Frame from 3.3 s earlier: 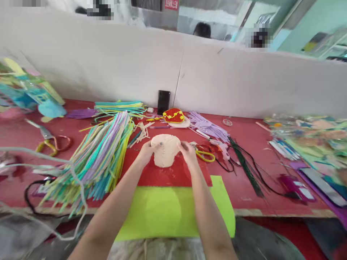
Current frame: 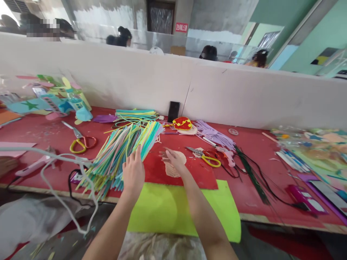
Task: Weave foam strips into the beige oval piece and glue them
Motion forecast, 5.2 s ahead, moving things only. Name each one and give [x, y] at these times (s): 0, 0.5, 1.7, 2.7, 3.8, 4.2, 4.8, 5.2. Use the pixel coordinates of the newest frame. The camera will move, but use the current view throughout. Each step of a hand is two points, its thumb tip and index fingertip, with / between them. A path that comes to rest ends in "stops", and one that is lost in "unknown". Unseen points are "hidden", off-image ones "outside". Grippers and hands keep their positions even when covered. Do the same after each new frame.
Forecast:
bundle of pastel pipe cleaners: [145, 144] [179, 153] [185, 153] hidden [204, 155] [202, 155] stops
yellow pipe cleaner: hidden hidden hidden [165, 152] [163, 161] stops
left hand: [140, 161]/[142, 145] [167, 164]/[170, 155] [133, 157]/[134, 150] [152, 158]/[156, 154] [156, 162]/[159, 161] [157, 162]/[158, 162] stops
right hand: [167, 151]/[163, 148] [181, 148]/[172, 148] [188, 147]/[182, 144] unknown

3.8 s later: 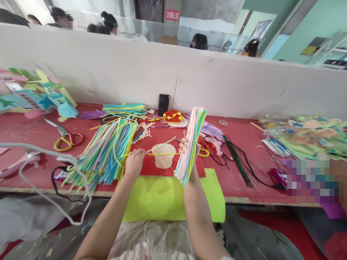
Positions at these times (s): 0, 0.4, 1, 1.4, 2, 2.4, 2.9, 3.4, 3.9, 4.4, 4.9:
bundle of pastel pipe cleaners: [190, 145] [189, 145] [189, 143] [187, 142] [189, 144] [187, 143] [187, 142] [157, 132] [112, 137] [119, 137] [119, 137]
yellow pipe cleaner: [152, 154] [152, 154] [152, 156] [152, 156] [153, 156] [153, 156] [153, 155] [138, 155] [149, 156] [150, 157] [153, 157]
left hand: [144, 156]/[148, 154] [145, 155]/[147, 155] [147, 155]/[148, 155] [148, 156]/[149, 156] [148, 155]/[150, 154] [148, 154]/[150, 153] [147, 154]/[150, 149] [153, 159]/[146, 141] [114, 151]/[103, 140] [116, 148]/[107, 139] [155, 148]/[155, 149]
right hand: [196, 143]/[188, 137] [195, 142]/[187, 138] [195, 141]/[184, 135] [193, 140]/[183, 139] [196, 139]/[189, 131] [194, 139]/[188, 131] [194, 137]/[186, 131] [156, 139]/[156, 134] [175, 144]/[173, 142] [171, 151]/[170, 149] [172, 151]/[170, 150]

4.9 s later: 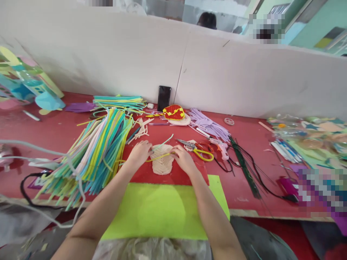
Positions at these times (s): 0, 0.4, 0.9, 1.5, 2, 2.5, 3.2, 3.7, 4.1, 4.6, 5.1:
yellow pipe cleaner: [149, 160] [147, 160] [150, 156] [153, 156] [159, 147] [161, 154] [165, 157] [170, 157] [168, 155] [168, 165] [175, 180]
mint green pipe cleaner: [154, 149] [149, 138] [144, 143] [149, 148] stops
left hand: [152, 151]/[152, 151] [145, 143]/[146, 142] [142, 146]/[143, 144] [151, 146]/[152, 147] [154, 148]/[156, 148] [153, 153]/[159, 154] [159, 155]/[164, 155] [163, 155]/[168, 151] [155, 145]/[158, 136] [162, 156]/[166, 156] [171, 170]/[174, 172]
right hand: [172, 155]/[170, 154] [173, 154]/[171, 154] [179, 149]/[176, 148] [175, 152]/[171, 150] [177, 149]/[176, 148] [177, 150]/[174, 147] [171, 152]/[168, 149] [187, 143]/[190, 138] [175, 148]/[173, 146] [173, 149]/[169, 150] [169, 153]/[169, 153]

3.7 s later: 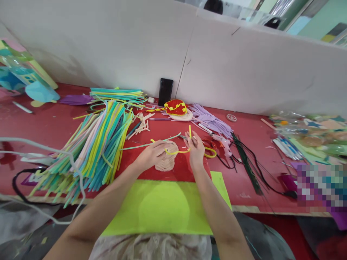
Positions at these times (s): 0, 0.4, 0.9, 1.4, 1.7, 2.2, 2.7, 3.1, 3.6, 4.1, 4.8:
yellow pipe cleaner: [173, 153] [171, 151] [171, 161] [178, 176] [177, 165] [168, 156] [167, 153] [165, 152] [161, 152] stops
mint green pipe cleaner: [153, 143] [153, 143] [153, 143] [153, 143] [153, 143] [153, 143] [153, 143] [153, 143] [151, 142] [147, 133] [149, 143]
left hand: [166, 151]/[171, 146] [157, 140]/[161, 131] [165, 151]/[168, 151] [175, 166]/[177, 168] [171, 157]/[177, 156] [164, 149]/[171, 145] [163, 146]/[163, 148] [162, 146]/[163, 147] [151, 143]/[153, 142] [147, 139]/[147, 138] [149, 149]/[148, 146]
right hand: [191, 139]/[193, 133] [178, 143]/[176, 141] [176, 144]/[172, 145] [172, 149]/[172, 149] [181, 142]/[182, 141] [176, 145]/[175, 144] [173, 148]/[169, 149] [170, 149]/[166, 143] [169, 148]/[163, 147] stops

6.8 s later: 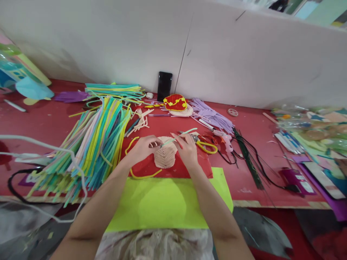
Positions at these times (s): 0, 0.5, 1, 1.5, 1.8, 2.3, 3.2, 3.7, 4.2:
yellow pipe cleaner: [133, 172] [133, 172] [133, 172] [133, 172] [132, 167] [146, 149] [151, 148] stops
mint green pipe cleaner: [168, 142] [168, 136] [163, 142] [161, 146] [162, 148] [162, 146] stops
left hand: [160, 147]/[163, 145] [160, 144]/[160, 145] [160, 144]/[160, 145] [151, 143]/[149, 143] [132, 155]/[128, 157] [148, 140]/[149, 139] [154, 139]/[158, 138] [154, 138]/[159, 135] [153, 138]/[159, 133]
right hand: [177, 142]/[174, 133] [180, 138]/[179, 135] [168, 145]/[168, 137] [163, 150]/[160, 144] stops

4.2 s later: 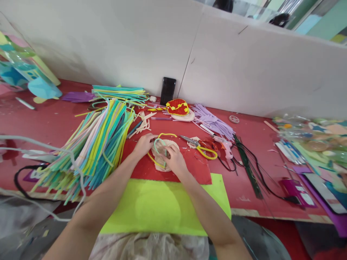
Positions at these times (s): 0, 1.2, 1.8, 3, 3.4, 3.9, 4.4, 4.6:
bundle of pastel pipe cleaners: [106, 134] [106, 134] [106, 134] [105, 126] [150, 135] [164, 142] [177, 142] [186, 142]
yellow pipe cleaner: [152, 149] [117, 122] hidden hidden hidden hidden hidden hidden
mint green pipe cleaner: [160, 147] [163, 146] [162, 143] [164, 141] [178, 139] [178, 149] hidden hidden
left hand: [154, 141]/[160, 137] [121, 128]/[125, 126] [129, 126]/[128, 118] [109, 137]/[96, 129] [136, 144]/[141, 130] [152, 150]/[158, 135] [169, 152]/[173, 138] [180, 158]/[181, 143]
right hand: [161, 155]/[161, 148] [164, 153]/[165, 154] [165, 154]/[165, 153] [166, 152]/[167, 152] [179, 145]/[178, 145] [188, 143]/[186, 140] [185, 146]/[182, 139] [191, 142]/[187, 138]

